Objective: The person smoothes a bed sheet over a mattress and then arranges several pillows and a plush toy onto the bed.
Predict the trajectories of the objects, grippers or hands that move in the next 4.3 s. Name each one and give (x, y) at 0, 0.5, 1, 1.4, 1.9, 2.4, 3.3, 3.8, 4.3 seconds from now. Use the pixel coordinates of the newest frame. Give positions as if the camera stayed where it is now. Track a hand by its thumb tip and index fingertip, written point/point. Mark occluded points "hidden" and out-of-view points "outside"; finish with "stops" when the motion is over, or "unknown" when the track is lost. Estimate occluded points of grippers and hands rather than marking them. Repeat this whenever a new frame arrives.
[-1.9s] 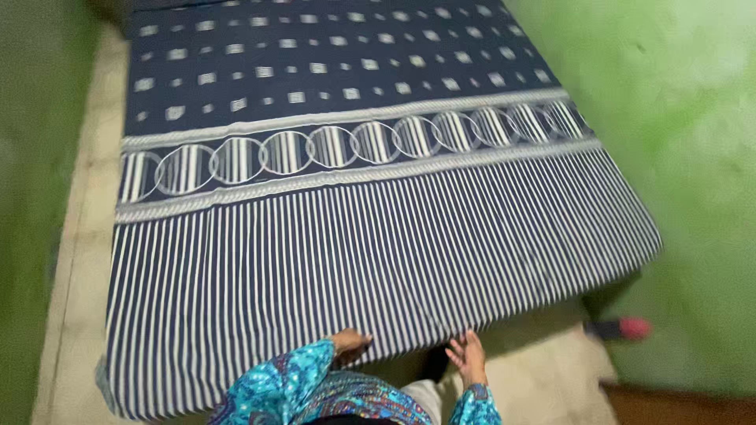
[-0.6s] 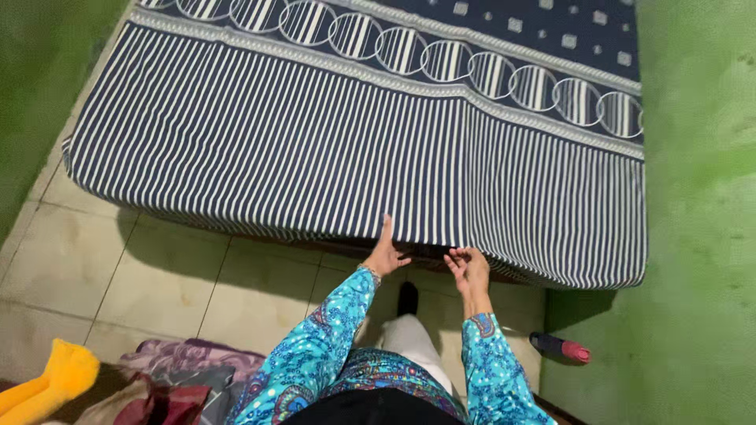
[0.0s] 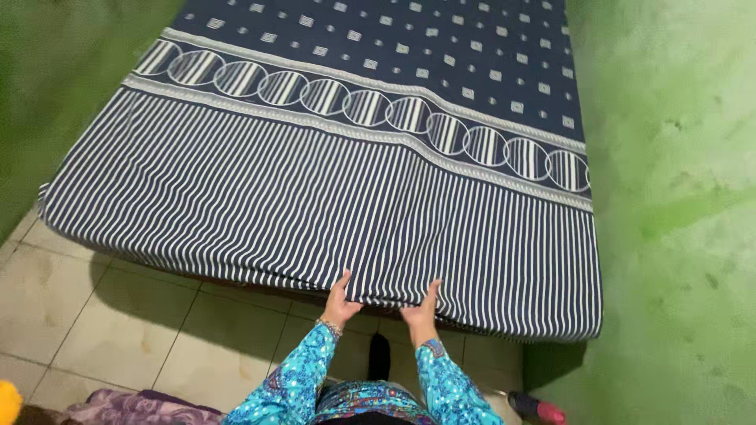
navy patterned bed sheet: (360, 153) (365, 155) (354, 160) (350, 155) (340, 174) (402, 180) (434, 167) (427, 155) (433, 141)
left hand: (365, 284)/(355, 265) (325, 295)/(316, 269) (307, 307)/(309, 314) (298, 296)/(307, 298) (305, 334)/(289, 305) (383, 323)/(384, 327) (501, 293)/(500, 288) (510, 315)/(507, 300) (512, 314)/(506, 308)
right hand: (437, 281)/(428, 293) (439, 290)/(437, 294) (430, 320)/(431, 325) (432, 329)/(432, 335) (455, 335)/(447, 329) (563, 338)/(546, 328) (601, 304)/(601, 306) (610, 321)/(614, 321) (609, 296)/(606, 298)

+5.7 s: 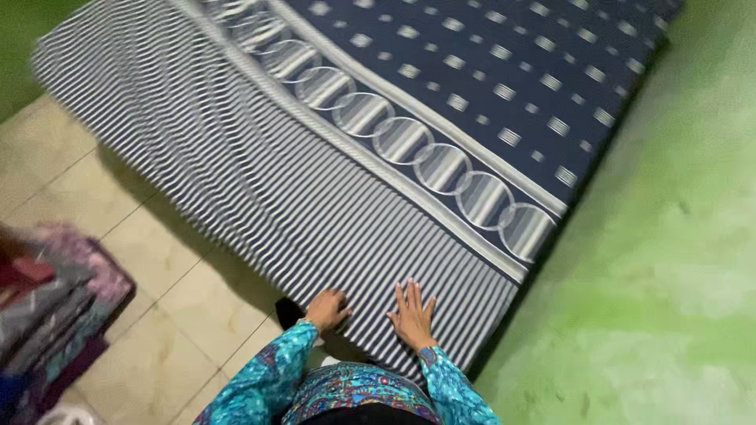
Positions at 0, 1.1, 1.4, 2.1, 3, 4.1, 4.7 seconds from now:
navy patterned bed sheet: (378, 142) (351, 77) (351, 77) (351, 77) outside outside outside
left hand: (350, 316)/(342, 304) (121, 255)/(114, 246) (84, 209)/(78, 202) (20, 106)/(12, 99) (36, 45)/(49, 32) (40, 19)/(58, 14) (20, 18)/(55, 16)
right hand: (388, 313)/(399, 284) (182, 222)/(182, 205) (160, 192)/(165, 169) (67, 106)/(69, 90) (23, 55)/(42, 46) (44, 70)/(53, 78) (89, 107)/(90, 119)

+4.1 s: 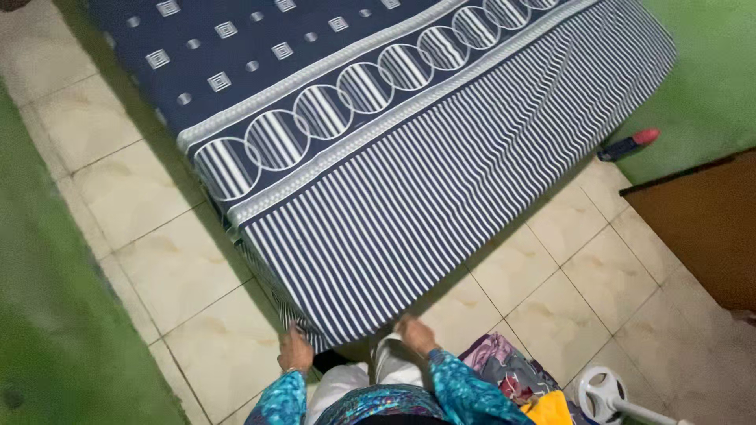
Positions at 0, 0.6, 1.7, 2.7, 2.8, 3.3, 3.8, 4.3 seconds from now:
navy patterned bed sheet: (354, 124) (394, 81) (397, 106) (450, 110) (452, 103) (468, 82) (450, 70) (409, 62)
left hand: (306, 336)/(292, 321) (382, 313)/(365, 285) (461, 248)/(454, 222) (569, 177)/(577, 161) (563, 175)/(573, 163) (559, 202)/(562, 195) (440, 254)/(419, 236) (385, 351)/(380, 313)
right hand: (396, 324)/(399, 320) (445, 283)/(447, 289) (526, 217)/(514, 220) (549, 198)/(544, 203) (550, 189)/(547, 194) (597, 154)/(610, 154) (461, 266)/(450, 240) (373, 280)/(364, 255)

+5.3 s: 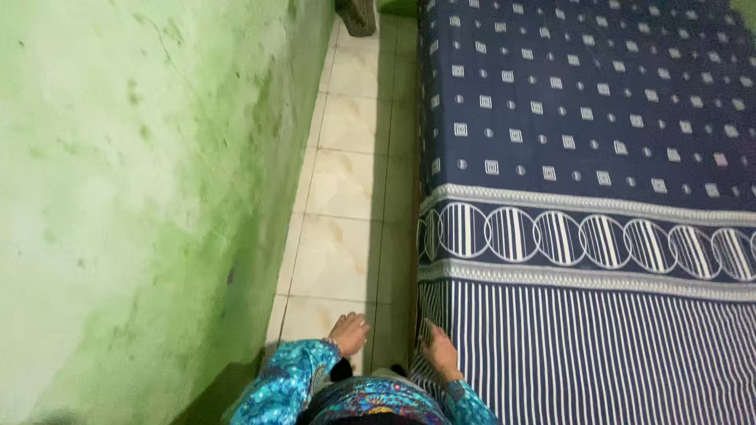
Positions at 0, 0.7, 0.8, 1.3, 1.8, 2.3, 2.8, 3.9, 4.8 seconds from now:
navy patterned bed sheet: (585, 201) (585, 201) (585, 201) (585, 201) (585, 201) (578, 10) outside outside (574, 2)
left hand: (363, 341)/(365, 330) (383, 187)/(388, 176) (387, 163)/(391, 152) (393, 80)/(402, 68) (451, 13)/(466, 5) outside outside outside outside
right hand: (422, 340)/(428, 320) (453, 192)/(463, 180) (455, 163)/(469, 150) (440, 113)/(454, 106) (484, 54)/(497, 55) (445, 29)/(455, 30) outside outside (446, 4)/(458, 5)

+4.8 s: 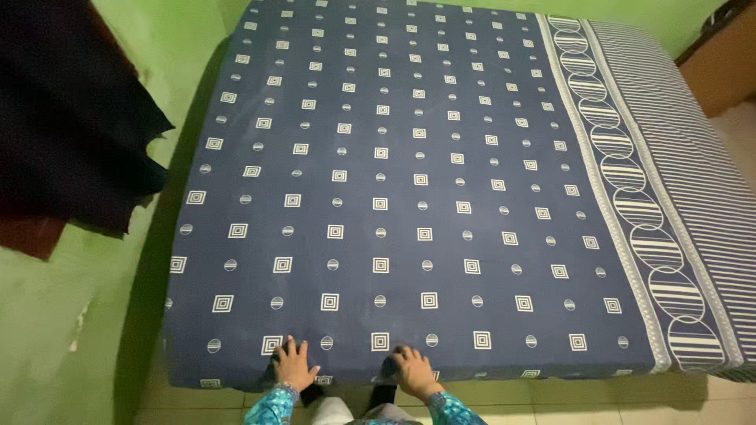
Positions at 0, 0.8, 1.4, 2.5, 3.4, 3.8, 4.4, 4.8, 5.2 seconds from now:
navy patterned bed sheet: (437, 195) (440, 199) (447, 200) (430, 191) (498, 186) (513, 184) (532, 202) (550, 194) (551, 187)
left hand: (318, 370)/(305, 341) (324, 357)/(311, 334) (364, 374)/(354, 340) (472, 358)/(472, 327) (635, 349)/(633, 316) (666, 338)/(657, 312) (754, 343)/(742, 319) outside (748, 346)/(729, 326)
right hand: (399, 379)/(393, 356) (407, 343)/(408, 330) (451, 338)/(453, 321) (493, 371)/(500, 345) (682, 341)/(686, 325) (695, 317)/(702, 304) outside outside outside

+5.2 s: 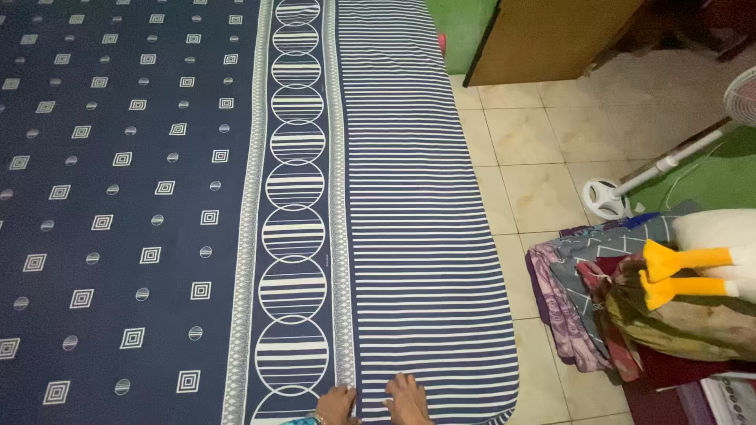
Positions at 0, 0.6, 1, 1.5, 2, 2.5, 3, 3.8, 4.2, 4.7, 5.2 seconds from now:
navy patterned bed sheet: (242, 207) (270, 213) (261, 218) (399, 190) stops
pink and white plush goose: (726, 254) (726, 254) (726, 254) (726, 254) (726, 254) (726, 254) outside outside outside (632, 164) (390, 295)
left hand: (358, 424)/(354, 393) (380, 415)/(378, 389) outside/(393, 392) outside outside (688, 376)/(685, 339) outside outside/(754, 248) (728, 292)/(712, 264) (599, 310)/(578, 300) (553, 340)/(534, 348)
right hand: (386, 405)/(389, 391) (410, 396)/(412, 378) (433, 423)/(435, 397) outside/(492, 405) outside outside outside outside outside (693, 136)/(681, 118) (417, 220)/(395, 202)

